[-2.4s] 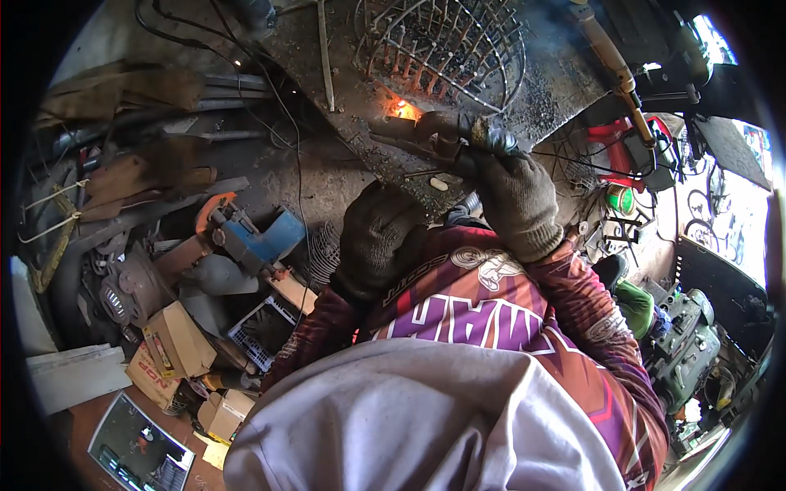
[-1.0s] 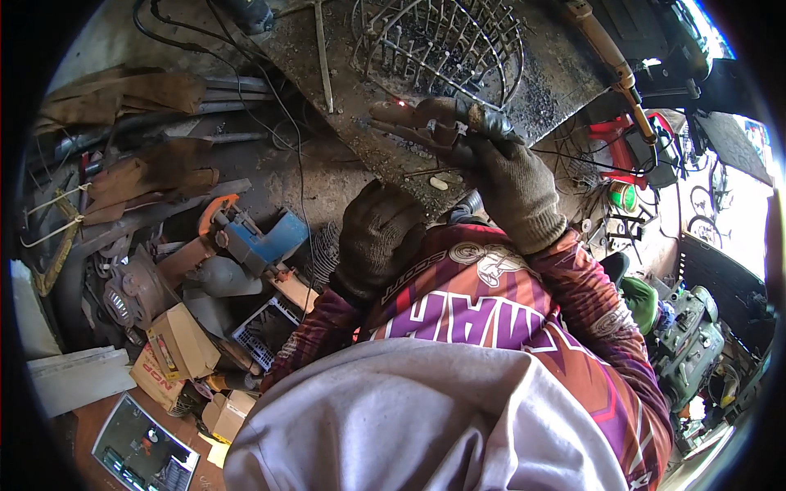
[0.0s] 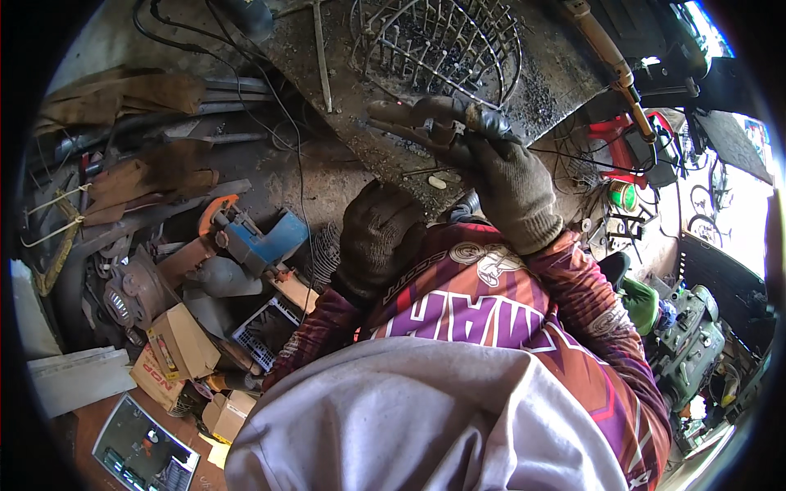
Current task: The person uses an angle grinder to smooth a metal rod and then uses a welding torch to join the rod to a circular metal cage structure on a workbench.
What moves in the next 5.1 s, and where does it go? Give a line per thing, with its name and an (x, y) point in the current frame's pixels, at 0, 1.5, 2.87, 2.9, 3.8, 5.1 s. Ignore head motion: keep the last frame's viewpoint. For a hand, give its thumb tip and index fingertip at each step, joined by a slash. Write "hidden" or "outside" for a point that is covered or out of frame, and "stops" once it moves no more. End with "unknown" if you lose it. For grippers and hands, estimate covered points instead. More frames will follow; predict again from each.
welding electrode holder: (437, 130) (454, 133) (441, 143) (442, 142) (599, 156) (445, 135)
left hand: (416, 225)/(415, 210) (421, 230)/(420, 211) (421, 231)/(420, 209) (420, 231)/(420, 209) outside outside/(395, 4)
right hand: (472, 169)/(470, 132) (483, 172)/(457, 141) (478, 181)/(472, 155) (479, 183)/(471, 156) (569, 198)/(607, 173) (492, 166)/(480, 153)

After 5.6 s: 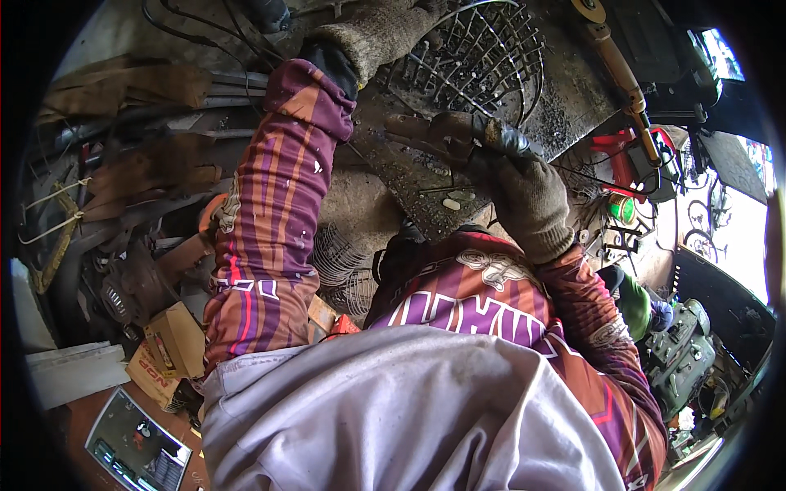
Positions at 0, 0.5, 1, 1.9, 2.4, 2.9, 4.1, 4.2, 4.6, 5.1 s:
welding electrode holder: (454, 137) (460, 139) (456, 141) (458, 153) (463, 162) (469, 165) (458, 153) (457, 153) (453, 148) (450, 139)
left hand: (432, 12)/(426, 17) (433, 9)/(426, 13) (431, 6)/(420, 9) (429, 11)/(419, 12) (435, 5)/(418, 6) (421, 20)/(414, 6) (424, 10)/(422, 16) (423, 15)/(412, 16) (416, 5)/(416, 7) (417, 11)/(413, 14)
right hand: (486, 177)/(486, 151) (488, 181)/(484, 158) (490, 187)/(484, 159) (490, 189)/(488, 170) (494, 195)/(491, 172) (498, 203)/(497, 174) (495, 191)/(489, 169) (496, 192)/(486, 170) (495, 188)/(485, 165) (491, 179)/(481, 152)

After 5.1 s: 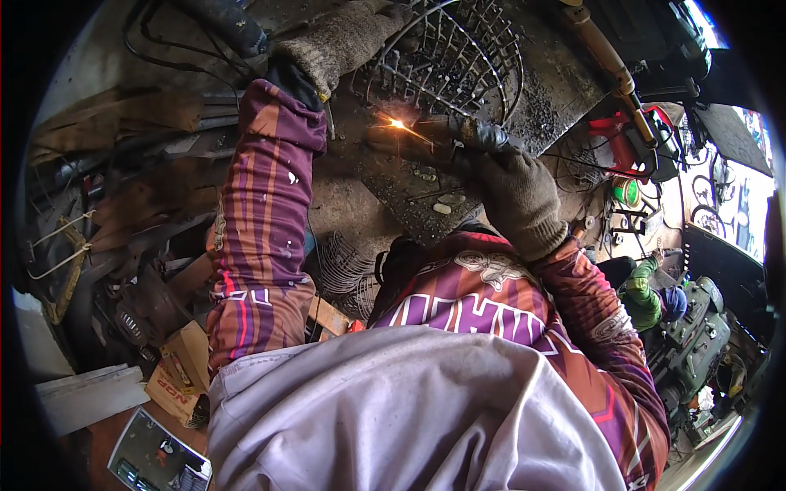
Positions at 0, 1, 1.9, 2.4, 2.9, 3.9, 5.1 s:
welding electrode holder: (436, 142) (455, 151) (539, 175) (552, 177) (555, 178) (629, 153) (603, 101)
left hand: (390, 17)/(388, 20) (388, 20)/(386, 19) (393, 8)/(377, 9) (391, 1)/(391, 12) (387, 3)/(390, 11) (595, 243)/(606, 217) (566, 217)/(554, 190)
right hand: (481, 177)/(468, 152) (490, 190)/(486, 167) (531, 221)/(553, 185) (537, 222)/(559, 191) (538, 224)/(560, 192) (612, 196)/(601, 173) (593, 151)/(608, 96)

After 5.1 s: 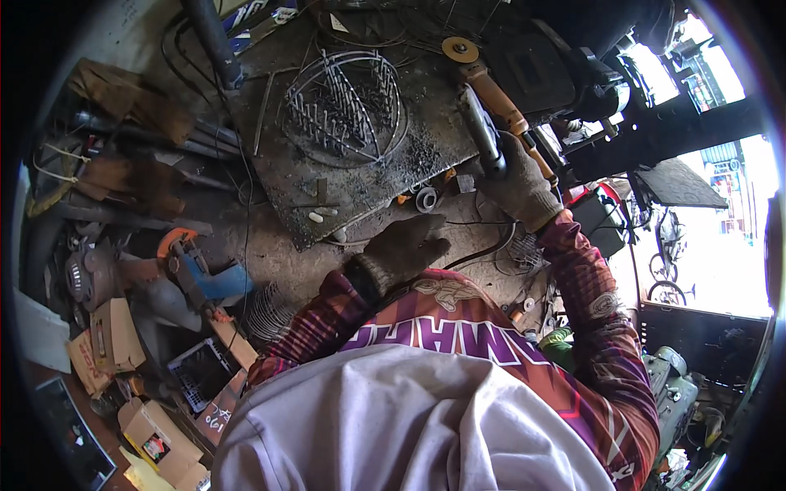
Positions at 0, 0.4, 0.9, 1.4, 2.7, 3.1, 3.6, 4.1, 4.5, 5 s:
welding electrode holder: (484, 135) (491, 112) (481, 136) (486, 113) (497, 112) (499, 121) (525, 159) (539, 176) (546, 168) (589, 198)
left hand: (447, 247)/(441, 226) (428, 231)/(427, 212) (466, 184)/(461, 162) (505, 197)/(504, 185) (490, 84)/(500, 97) (495, 132)/(492, 129) (464, 167)/(465, 142) (462, 169)/(461, 153) (450, 169)/(447, 159) (467, 155)/(467, 146)
right hand: (473, 181)/(493, 133) (483, 157)/(504, 125) (476, 183)/(486, 133) (478, 159)/(481, 107) (488, 148)/(504, 117) (494, 155)/(503, 123) (508, 193)/(525, 152) (520, 206)/(534, 167) (529, 201)/(546, 158) (567, 218)/(586, 188)

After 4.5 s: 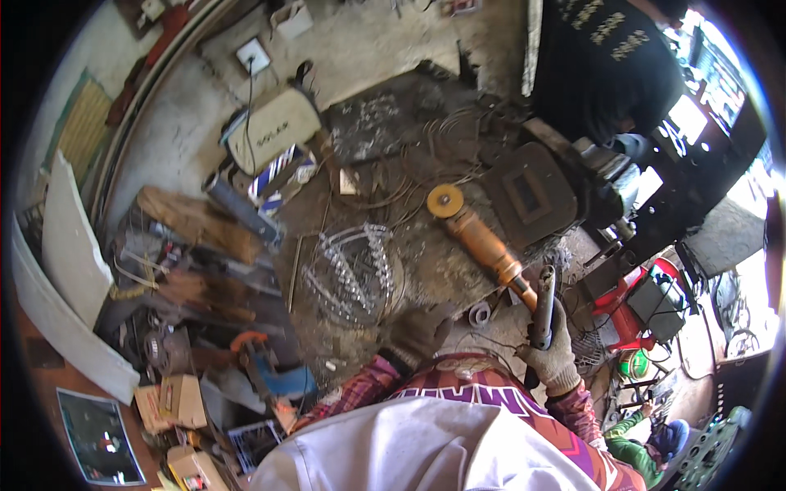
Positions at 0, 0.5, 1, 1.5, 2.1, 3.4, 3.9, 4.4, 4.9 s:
welding electrode holder: (543, 311) (596, 330) (607, 360) (614, 343) (608, 327) (593, 350) (596, 361) (602, 352) (588, 367)
long gray welding rod: hidden hidden hidden hidden hidden outside (438, 204) (471, 291) (531, 317)
left hand: (450, 322)/(448, 312) (462, 309)/(463, 300) (496, 280)/(522, 259) (493, 259)/(507, 239) (533, 28)/(511, 19) unknown
right hand: (519, 351)/(547, 296) (563, 360)/(596, 317) (575, 386)/(605, 352) (587, 372)/(612, 336) (586, 354)/(608, 326) (568, 366)/(603, 351) (576, 387)/(595, 353) (584, 392)/(588, 347) (570, 415)/(564, 364)

